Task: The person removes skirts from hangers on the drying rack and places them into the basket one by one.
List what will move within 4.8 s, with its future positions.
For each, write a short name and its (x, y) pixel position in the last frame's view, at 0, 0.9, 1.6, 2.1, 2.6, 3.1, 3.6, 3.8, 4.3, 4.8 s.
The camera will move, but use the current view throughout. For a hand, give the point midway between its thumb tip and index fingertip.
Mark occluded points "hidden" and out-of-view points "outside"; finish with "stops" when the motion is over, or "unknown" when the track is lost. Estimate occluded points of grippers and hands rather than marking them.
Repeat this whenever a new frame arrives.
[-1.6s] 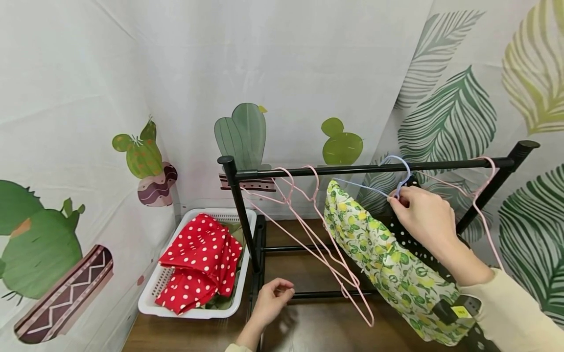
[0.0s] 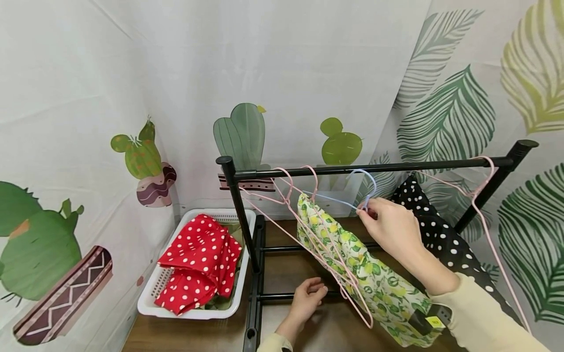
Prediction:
lemon-print skirt: (363, 274) (354, 277) (351, 277) (344, 279) (338, 278) (333, 276) (327, 276) (326, 277) (323, 275) (322, 274)
left hand: (326, 285) (329, 279) (332, 285) (319, 285) (307, 283) (297, 286) (283, 285) (279, 286) (271, 286) (269, 287)

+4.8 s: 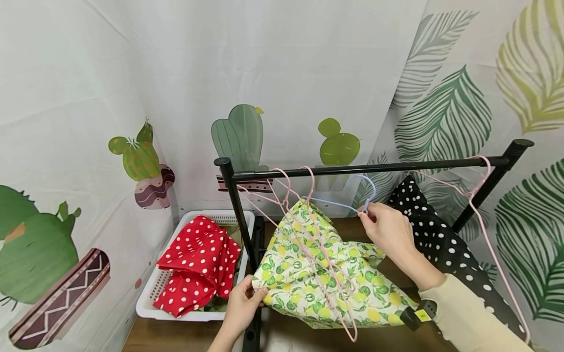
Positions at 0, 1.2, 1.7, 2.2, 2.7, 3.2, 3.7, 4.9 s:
lemon-print skirt: (321, 275) (322, 268) (322, 267) (317, 263) (311, 262) (285, 270) (268, 282) (226, 271)
blue hanger: (357, 211) (360, 212) (361, 213) (361, 213) (362, 214) (355, 224) (354, 218) (345, 215)
left hand: (268, 288) (244, 283) (238, 278) (229, 271) (220, 267) (211, 245) (206, 233) (166, 179)
right hand: (367, 219) (372, 221) (372, 222) (371, 222) (372, 223) (370, 219) (363, 209) (348, 200)

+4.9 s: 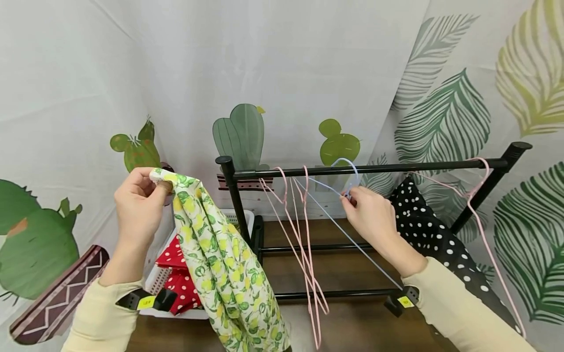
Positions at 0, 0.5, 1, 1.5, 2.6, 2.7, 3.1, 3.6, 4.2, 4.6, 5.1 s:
lemon-print skirt: (226, 269) (196, 251) (200, 250) (207, 267) (214, 279) (214, 279) (216, 279) stops
blue hanger: (344, 215) (337, 216) (335, 217) (334, 218) (331, 220) (331, 220) (331, 221) (330, 221) (330, 222) stops
left hand: (167, 177) (126, 158) (143, 180) (167, 212) (195, 251) (197, 251) (205, 252) (213, 260) (222, 281) (226, 288) (225, 288)
right hand: (346, 200) (342, 201) (342, 204) (341, 205) (340, 208) (339, 208) (340, 209) (340, 209) (338, 208) (334, 210) (334, 210)

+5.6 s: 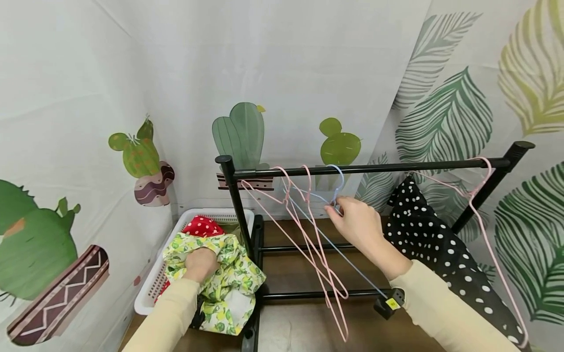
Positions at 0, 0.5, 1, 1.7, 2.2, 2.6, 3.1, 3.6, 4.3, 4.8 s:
blue hanger: (330, 225) (336, 232) stops
pink hanger: (471, 206) (471, 206) (471, 206) (471, 206) (471, 206) (471, 206) (471, 206) (471, 206) (463, 197) (463, 198)
left hand: (216, 270) (209, 257) (220, 267) (219, 262) (217, 254) (215, 252) (212, 256) (217, 254) (228, 257) (233, 258)
right hand: (333, 211) (335, 209) (343, 213) (365, 218) (378, 221) (396, 215) (424, 208) (457, 200) (481, 194) (476, 200)

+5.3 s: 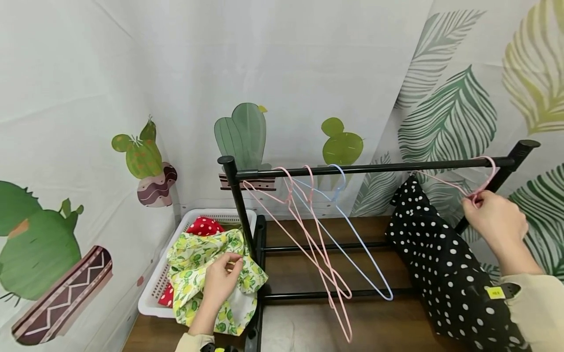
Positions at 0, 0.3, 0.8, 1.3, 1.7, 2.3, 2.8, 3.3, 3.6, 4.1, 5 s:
black polka-dot skirt: (448, 267) (451, 268) (453, 268) (455, 270) (449, 270) (432, 275) (425, 276) (408, 276) (396, 276) (385, 278) (378, 280)
pink hanger: (468, 198) (469, 197) (469, 196) (463, 196) (453, 195) (435, 198) (421, 202) (406, 205) (395, 205) (381, 206) (369, 208)
left hand: (244, 260) (247, 262) (252, 265) (262, 268) (268, 270) (277, 273) (283, 277) (290, 282) (294, 285) (314, 290) (327, 278)
right hand: (476, 204) (479, 203) (477, 201) (470, 199) (459, 196) (441, 199) (429, 205) (413, 208) (404, 210) (390, 211) (371, 208)

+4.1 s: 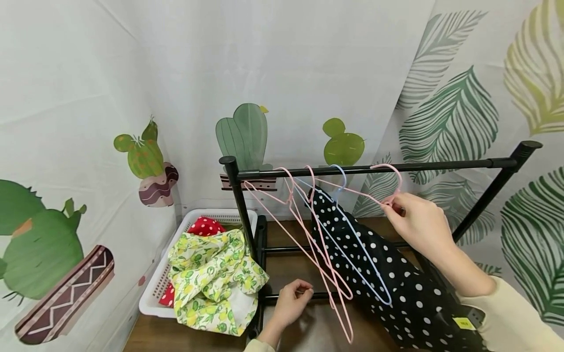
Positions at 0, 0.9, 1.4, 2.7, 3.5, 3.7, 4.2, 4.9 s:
black polka-dot skirt: (388, 278) (376, 280) (369, 280) (358, 281) (348, 279) stops
pink hanger: (383, 206) (369, 208) (360, 207) (366, 207) (375, 209) (375, 209) (379, 207) (385, 209)
left hand: (315, 290) (328, 278) (332, 277) (324, 276) (308, 281) (303, 284) (291, 288) (276, 289)
right hand: (391, 212) (373, 209) (367, 212) (370, 208) (380, 209) (380, 208) (383, 207) (390, 212)

